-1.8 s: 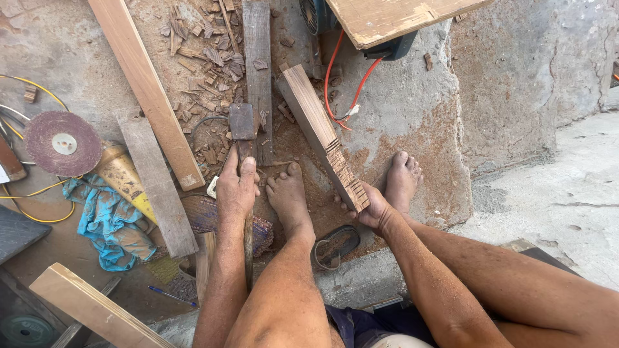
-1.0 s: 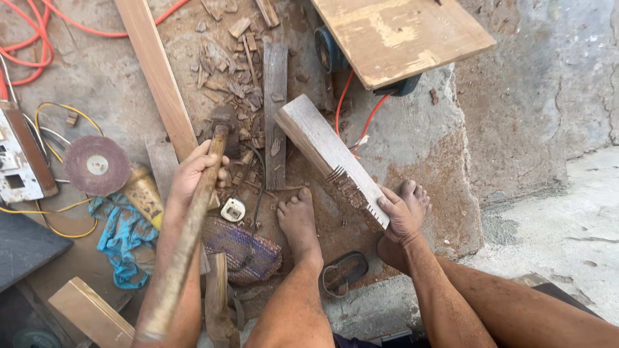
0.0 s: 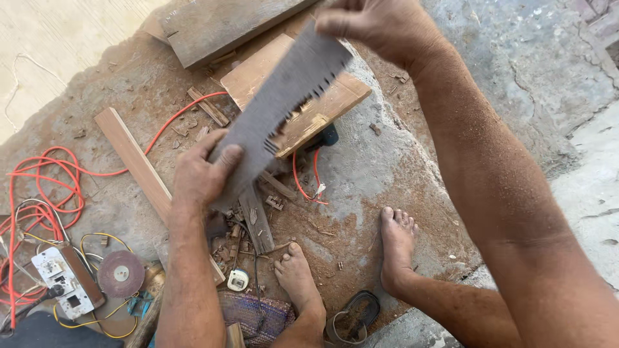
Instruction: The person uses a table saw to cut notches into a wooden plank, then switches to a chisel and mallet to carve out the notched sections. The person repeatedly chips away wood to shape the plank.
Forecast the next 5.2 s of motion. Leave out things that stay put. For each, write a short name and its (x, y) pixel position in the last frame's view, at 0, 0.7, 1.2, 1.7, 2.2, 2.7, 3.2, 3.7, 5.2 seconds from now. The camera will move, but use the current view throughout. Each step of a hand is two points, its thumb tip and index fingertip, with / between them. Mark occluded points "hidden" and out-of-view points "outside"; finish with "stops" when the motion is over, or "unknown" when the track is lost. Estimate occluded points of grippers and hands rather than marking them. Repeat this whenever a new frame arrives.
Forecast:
grey notched wooden plank: (278, 106) (272, 50) (271, 51) (274, 51) (283, 47) (288, 49) (293, 46) (288, 45) (284, 50)
small table saw with plywood top: (309, 108) (299, 113) (297, 119) (291, 122) (276, 126) (269, 128) stops
left hand: (242, 150)/(229, 133) (258, 54)/(241, 54) (261, 57)/(239, 50) (265, 54)/(243, 47) (270, 51)/(251, 47) (275, 53)/(254, 45) (276, 55)/(257, 49) (274, 51)/(253, 45) (267, 61)/(246, 52)
right hand: (328, 28)/(333, 24) (318, 157)/(321, 129) (309, 155)/(311, 130) (304, 155)/(308, 133) (304, 150)/(305, 132) (301, 151)/(303, 133) stops

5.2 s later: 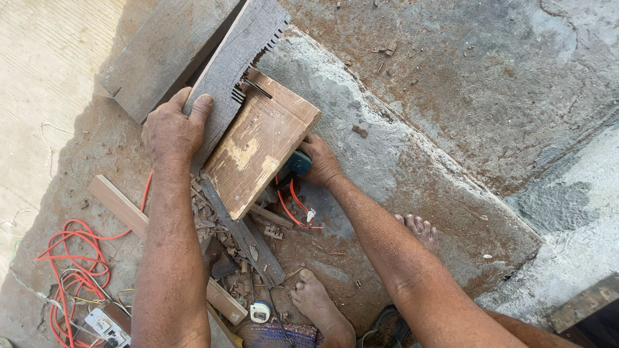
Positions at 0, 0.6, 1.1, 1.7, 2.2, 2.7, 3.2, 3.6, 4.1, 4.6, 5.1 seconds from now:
grey notched wooden plank: (229, 73) (225, 74) (227, 75) (223, 75) (225, 77) (226, 80) (223, 80) (227, 85) (219, 82) (228, 87) (217, 87)
left hand: (211, 99)/(189, 92) (207, 96)/(191, 95) (208, 98)/(190, 94) (205, 97)/(190, 97) (205, 98)/(189, 97) (208, 104)/(190, 100) (203, 101)/(188, 100) (208, 108)/(190, 102) (203, 104)/(188, 103) (208, 112)/(192, 107) (200, 107)/(187, 105)

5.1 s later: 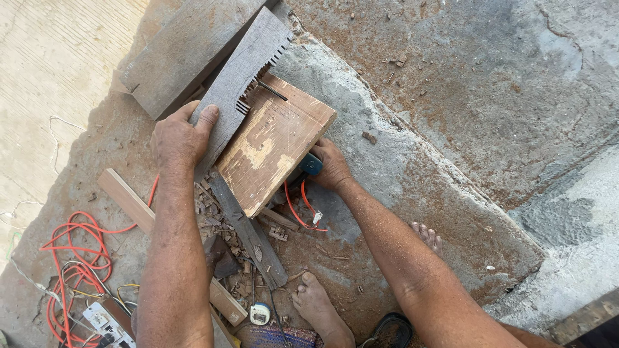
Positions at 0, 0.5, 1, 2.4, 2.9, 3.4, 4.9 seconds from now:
grey notched wooden plank: (233, 89) (238, 93) (230, 91) (234, 98) (230, 94) (234, 102) (225, 101)
left hand: (216, 108)/(202, 105) (221, 115)/(201, 109) (213, 110)/(199, 110) (219, 118)/(199, 114) (213, 113)/(195, 111) (218, 122)/(198, 117) (211, 120)/(194, 118)

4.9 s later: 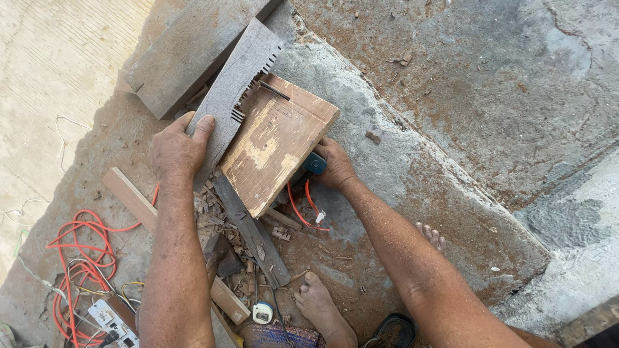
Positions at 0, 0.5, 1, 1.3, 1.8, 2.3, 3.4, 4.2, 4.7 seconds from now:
grey notched wooden plank: (227, 100) (236, 103) (228, 101) (232, 104) (221, 103) (218, 111) (220, 107) (223, 110) (217, 106)
left hand: (213, 119)/(196, 117) (219, 127)/(197, 120) (212, 122)/(196, 120) (216, 125)/(196, 119) (209, 122)/(194, 120) (194, 125)/(190, 130) (203, 124)/(189, 123) (208, 132)/(191, 125) (205, 127)/(189, 126)

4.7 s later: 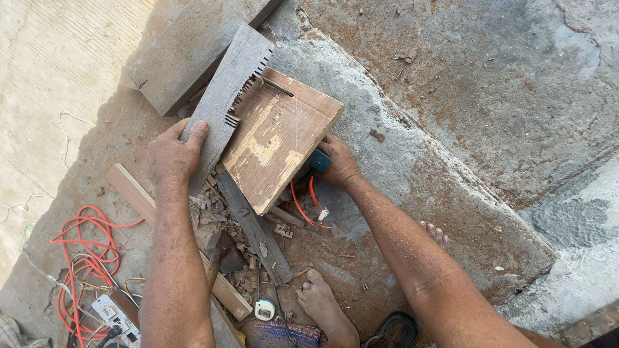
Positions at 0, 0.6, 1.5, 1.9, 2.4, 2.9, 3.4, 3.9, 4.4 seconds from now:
grey notched wooden plank: (221, 103) (221, 106) (226, 112) (220, 110) (220, 111) (221, 116) (216, 111) (220, 113) (219, 116)
left hand: (208, 124)/(192, 123) (206, 126)/(192, 124) (212, 133)/(193, 128) (206, 128)/(192, 126) (207, 130)/(190, 127) (208, 134)/(190, 130) (203, 131)/(190, 131) (204, 134)/(187, 130) (206, 137)/(188, 132)

